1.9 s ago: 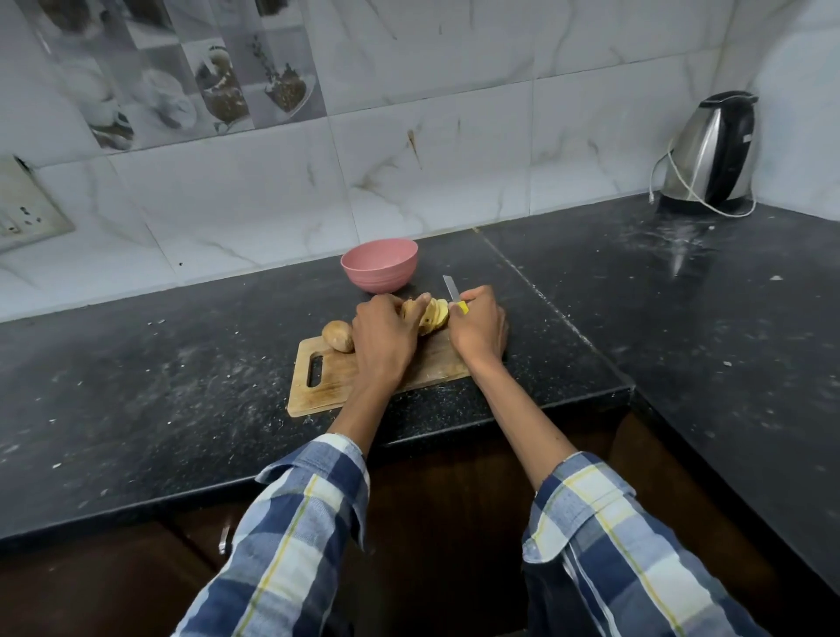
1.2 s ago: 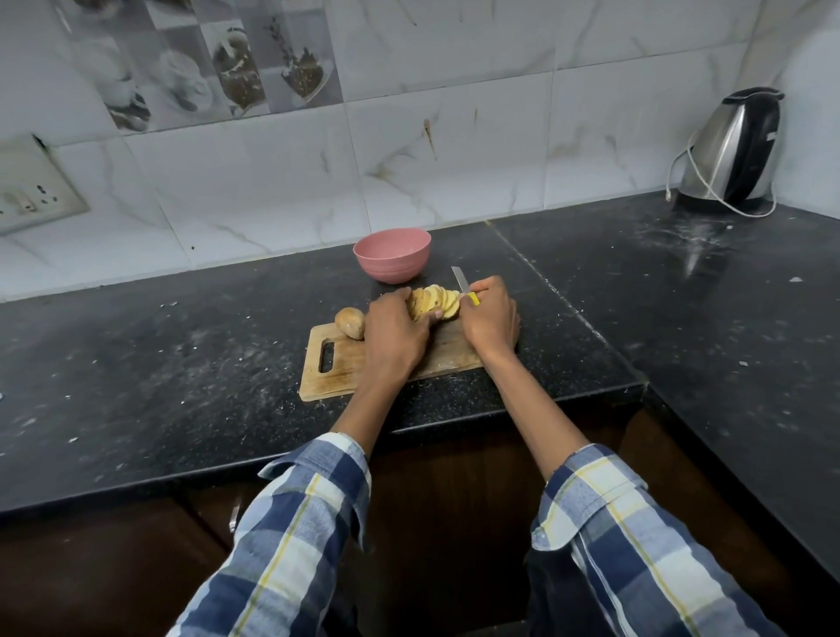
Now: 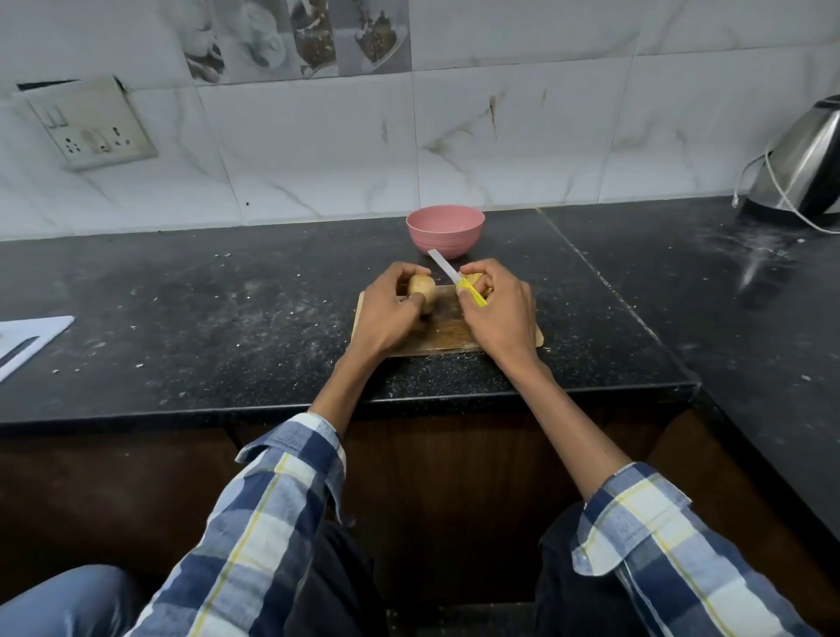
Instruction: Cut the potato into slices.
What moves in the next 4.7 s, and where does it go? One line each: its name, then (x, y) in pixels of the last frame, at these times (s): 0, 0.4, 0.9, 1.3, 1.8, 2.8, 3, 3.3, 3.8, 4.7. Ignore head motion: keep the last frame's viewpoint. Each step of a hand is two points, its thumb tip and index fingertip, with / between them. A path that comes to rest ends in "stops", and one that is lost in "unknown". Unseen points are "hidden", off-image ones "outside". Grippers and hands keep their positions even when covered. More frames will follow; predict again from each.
small knife with yellow handle: (458, 280) (454, 283) (450, 291) (445, 293) (447, 304) (443, 322) (451, 323) (446, 293) (443, 298) (443, 312)
left hand: (416, 300)/(426, 276) (433, 298)/(429, 275) (431, 297)/(422, 276) (432, 300)/(422, 279) stops
right hand: (462, 288)/(463, 274) (466, 299)/(460, 280) (457, 306)/(461, 284) (450, 304)/(454, 286) (448, 308)/(448, 297) (443, 330)/(444, 314) (452, 331)/(455, 315) (449, 305)/(451, 293) (445, 305)/(446, 296) (440, 314)/(440, 299)

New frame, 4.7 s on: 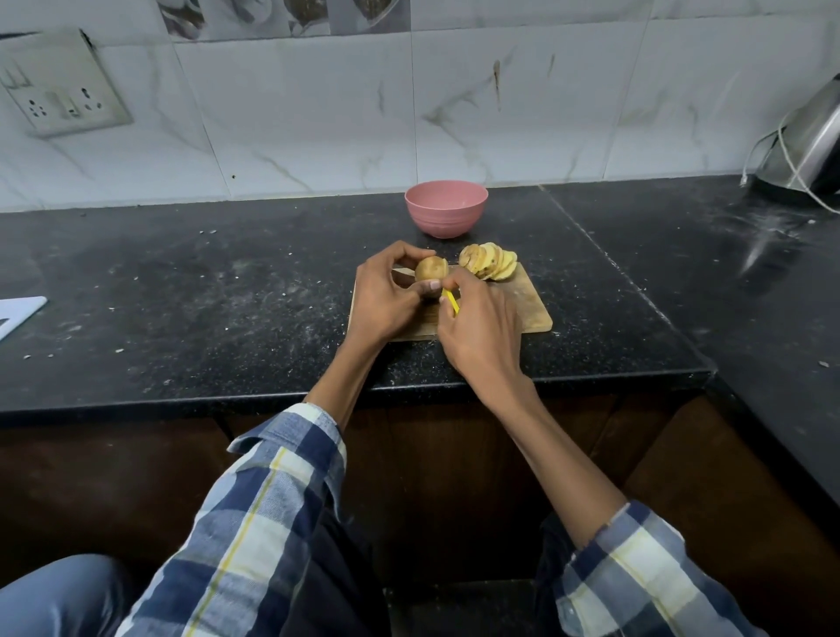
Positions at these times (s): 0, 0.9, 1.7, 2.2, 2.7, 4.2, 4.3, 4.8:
small knife with yellow handle: (448, 294) (455, 308) (447, 272) (448, 281) (442, 295) (443, 268) stops
right hand: (445, 297)/(445, 281) (455, 314)/(458, 301) (450, 281)/(451, 268) (446, 284)/(446, 274) (439, 297)/(441, 281) (446, 277)/(447, 267) (449, 278)/(450, 268) (451, 280)/(454, 266)

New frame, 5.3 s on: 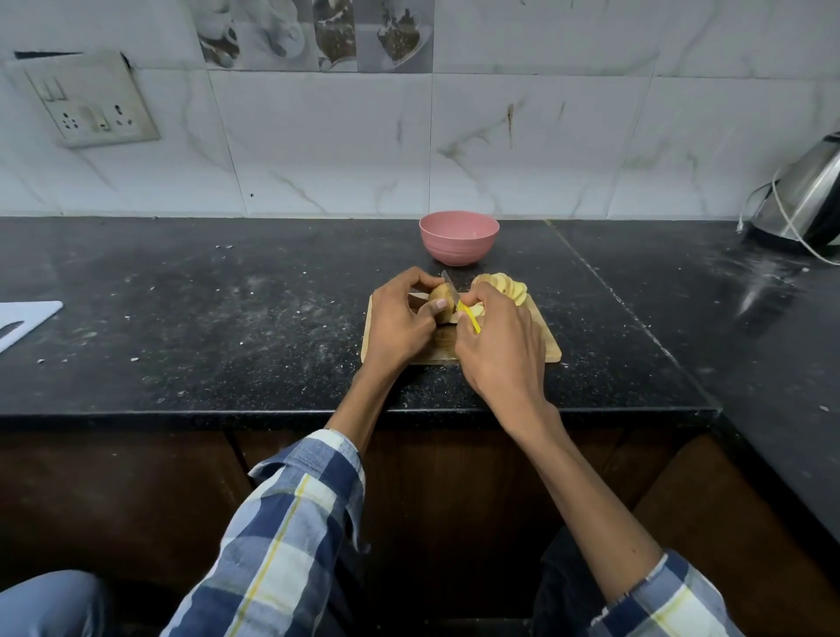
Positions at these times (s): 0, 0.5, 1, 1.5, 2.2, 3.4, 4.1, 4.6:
small knife with yellow handle: (459, 302) (453, 308) (454, 312) (455, 339) (465, 353) (453, 302) (452, 310) (454, 313)
right hand: (463, 311)/(464, 300) (452, 311)/(452, 296) (452, 319)/(453, 299) (453, 341)/(456, 322) (464, 358)/(467, 336) (453, 311)/(456, 295) (450, 317)/(451, 296) (454, 315)/(456, 300)

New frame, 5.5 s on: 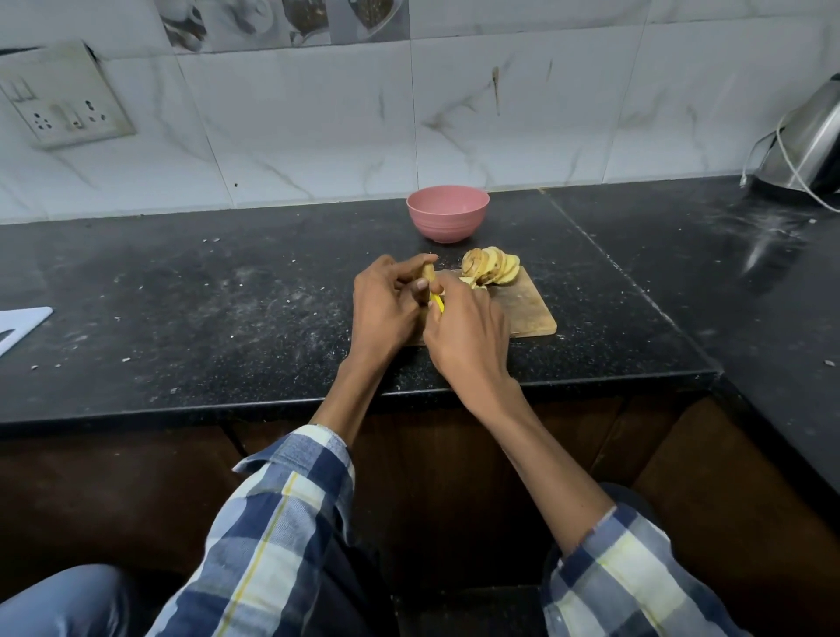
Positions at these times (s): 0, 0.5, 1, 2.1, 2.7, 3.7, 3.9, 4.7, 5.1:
small knife with yellow handle: (434, 298) (434, 309) (434, 309) (504, 243) (469, 252) (427, 249) (422, 250) (461, 257) (474, 317)
small brown potato: (428, 277) (427, 279) (425, 278) (442, 279) (436, 282) (424, 275) (426, 280) (433, 299) (437, 312)
small stack of potato slices: (469, 281) (469, 281) (469, 281) (467, 289) (455, 284) (433, 275) stops
left hand: (417, 283)/(431, 256) (414, 282)/(429, 254) (417, 280)/(431, 255) (445, 284)/(447, 268) (443, 283)/(434, 267) (420, 244)/(399, 249) (405, 243)/(393, 250) (440, 298)/(441, 282) (433, 315)/(434, 299)
right hand: (433, 303)/(433, 283) (433, 313)/(432, 294) (435, 313)/(434, 294) (514, 262)/(510, 269) (478, 262)/(471, 271) (443, 264)/(443, 273) (441, 267)/(444, 276) (477, 274)/(472, 274) (486, 319)/(486, 315)

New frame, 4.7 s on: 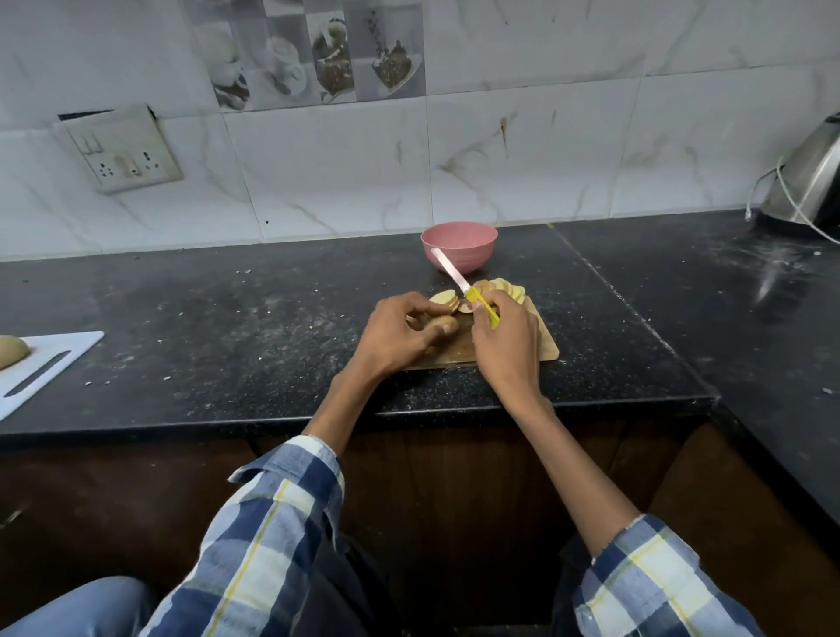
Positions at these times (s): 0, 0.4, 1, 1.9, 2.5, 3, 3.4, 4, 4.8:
small knife with yellow handle: (467, 288) (480, 343) (476, 344) (455, 349) (448, 359) (447, 362) (507, 354) (477, 348) (461, 355)
left hand: (449, 325)/(450, 310) (442, 341)/(443, 326) (446, 339)/(443, 326) (430, 345)/(436, 328) (431, 346)/(437, 333) (418, 341)/(436, 331) (446, 337)/(454, 322) (445, 336)/(443, 324) (443, 336)/(444, 324)
right hand: (482, 303)/(478, 303) (491, 344)/(491, 340) (478, 345)/(483, 343) (452, 352)/(459, 340) (447, 363)/(454, 348) (447, 367)/(453, 361) (507, 359)/(510, 356) (480, 352)/(485, 347) (462, 360)/(467, 350)

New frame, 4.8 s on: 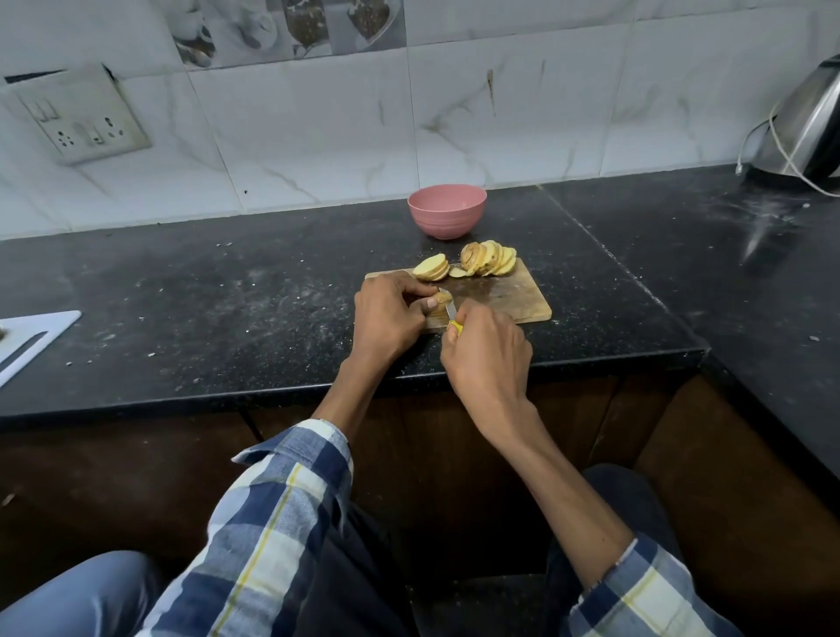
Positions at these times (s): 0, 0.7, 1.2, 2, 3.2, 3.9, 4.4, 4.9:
small knife with yellow handle: (453, 318) (439, 320) (434, 325) (426, 319) (481, 286) (462, 259) (459, 262) (456, 264)
small brown potato: (440, 299) (436, 299) (437, 299) hidden (435, 299) (399, 282) (405, 278) (409, 276)
left hand: (435, 300)/(435, 288) (423, 309)/(429, 290) (424, 308)/(423, 297) (410, 309)/(426, 297) (441, 301)/(426, 278) (412, 280)/(394, 287) (411, 273)/(399, 275) (406, 271)/(394, 284)
right hand: (454, 323)/(459, 313) (439, 322)/(440, 307) (431, 328)/(432, 310) (421, 314)/(426, 295) (491, 297)/(489, 294) (464, 267)/(469, 263) (463, 269)/(468, 267) (459, 272)/(466, 271)

